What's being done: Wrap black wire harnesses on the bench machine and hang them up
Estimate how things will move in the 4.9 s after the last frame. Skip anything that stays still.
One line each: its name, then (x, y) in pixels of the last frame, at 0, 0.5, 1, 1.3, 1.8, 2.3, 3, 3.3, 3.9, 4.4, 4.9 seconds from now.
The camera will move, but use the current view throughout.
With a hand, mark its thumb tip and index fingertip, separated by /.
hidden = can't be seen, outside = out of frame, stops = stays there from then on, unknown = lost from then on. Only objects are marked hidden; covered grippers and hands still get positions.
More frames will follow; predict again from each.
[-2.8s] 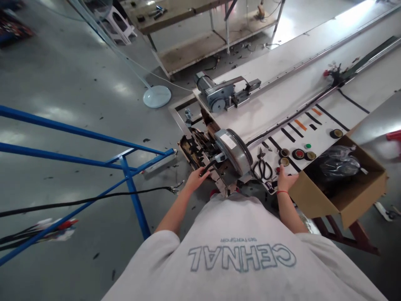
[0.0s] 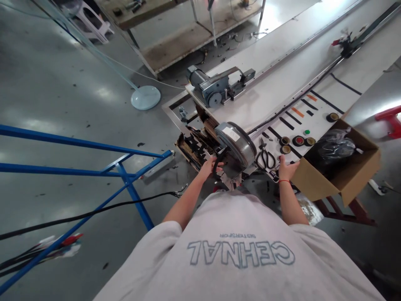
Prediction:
black wire harness with connectors: (216, 165) (216, 164) (202, 178) (204, 174) (215, 166) (210, 168) (215, 167) (219, 161) (210, 171) stops
left hand: (213, 153)/(219, 158) (214, 153)/(220, 164) (196, 175)/(200, 188) (199, 170)/(203, 182) (211, 158)/(214, 170) (209, 169)/(209, 175) (217, 160)/(219, 169) (220, 157)/(222, 166) (214, 175)/(211, 182) (218, 170)/(216, 172) (211, 172)/(214, 174)

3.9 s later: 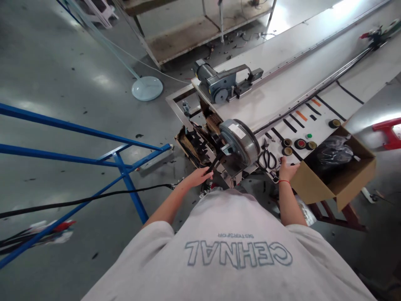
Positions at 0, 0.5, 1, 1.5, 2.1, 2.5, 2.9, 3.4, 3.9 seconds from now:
black wire harness with connectors: (212, 167) (213, 164) (212, 164) (218, 161) (221, 146) (222, 136) (217, 137) stops
black scissors: (267, 156) (267, 156) (267, 156) (267, 156) (266, 155) (265, 155) (223, 171) (267, 168) (268, 155)
left hand: (216, 171)/(212, 178) (219, 167)/(217, 169) (213, 168)/(215, 171) (222, 154)/(224, 163) unknown
right hand: (284, 157)/(298, 161) (284, 157)/(298, 162) (284, 157)/(298, 163) (285, 151)/(303, 151) unknown

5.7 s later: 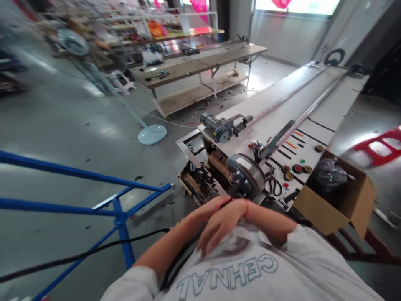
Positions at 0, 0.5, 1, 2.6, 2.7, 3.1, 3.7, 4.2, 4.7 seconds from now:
black wire harness with connectors: hidden (232, 188) (140, 266) hidden hidden hidden hidden hidden hidden
black wire harness with connectors: hidden hidden hidden hidden hidden hidden outside (197, 297) (200, 213)
dark metal sliding clamp carriage: (276, 140) (262, 153) (286, 130) stops
right hand: (208, 244)/(202, 243) (268, 137)/(274, 142) (253, 135)/(248, 134) unknown

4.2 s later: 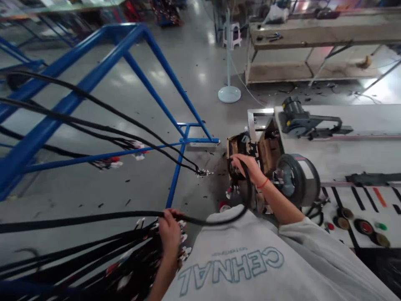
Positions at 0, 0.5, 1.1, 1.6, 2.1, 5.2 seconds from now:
black wire harness with connectors: (210, 222) (241, 178) (265, 177) (234, 189) (265, 175) (298, 170)
dark metal sliding clamp carriage: (373, 178) (373, 178) (373, 178) (373, 178) (373, 178) (333, 180)
left hand: (171, 210)/(176, 219) (232, 126)/(238, 131) (269, 180)/(261, 186) (220, 193)/(211, 196) (260, 176)/(258, 179) (283, 186)/(284, 185)

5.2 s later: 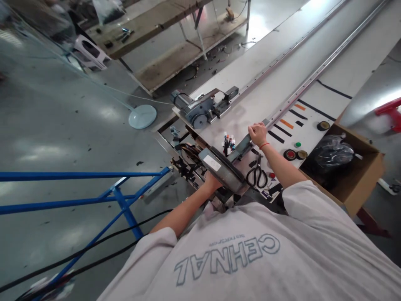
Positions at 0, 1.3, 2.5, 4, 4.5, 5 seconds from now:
black wire harness with connectors: (227, 149) (196, 200) (207, 184) (206, 187) (204, 185) (194, 198)
dark metal sliding clamp carriage: (248, 140) (231, 153) stops
left hand: (226, 173)/(226, 171) (185, 218)/(185, 223) (208, 186)/(209, 191) (205, 188)/(205, 189) (205, 187)/(205, 188) (181, 205)/(184, 219)
right hand: (248, 125)/(250, 135) (285, 146)/(291, 146) (275, 174)/(284, 181) (277, 173)/(285, 181) (276, 169)/(288, 179) (276, 170)/(287, 179)

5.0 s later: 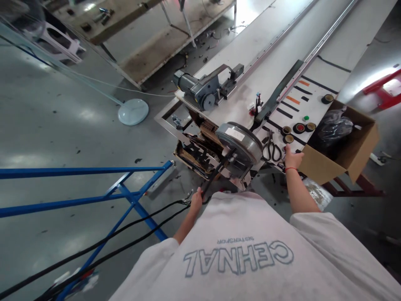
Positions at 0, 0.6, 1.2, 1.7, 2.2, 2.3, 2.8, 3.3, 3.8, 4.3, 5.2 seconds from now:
black wire harness with connectors: (211, 180) (212, 179) (220, 168) (218, 170) (212, 179) (213, 177) (222, 165) (223, 153) (226, 155) (215, 145) (228, 161)
black scissors: (271, 147) (271, 147) (271, 147) (271, 147) (271, 147) (271, 147) (271, 147) (268, 155) (264, 165) (259, 178) (276, 161)
left hand: (200, 186)/(203, 199) (207, 188)/(209, 192) (218, 170)/(221, 173) (222, 177)/(220, 182) (206, 192)/(207, 191) (210, 187)/(210, 185) (219, 171)/(220, 171) (222, 154)/(227, 156) (232, 157)/(222, 151) (220, 145)/(211, 139) (228, 157)/(230, 152)

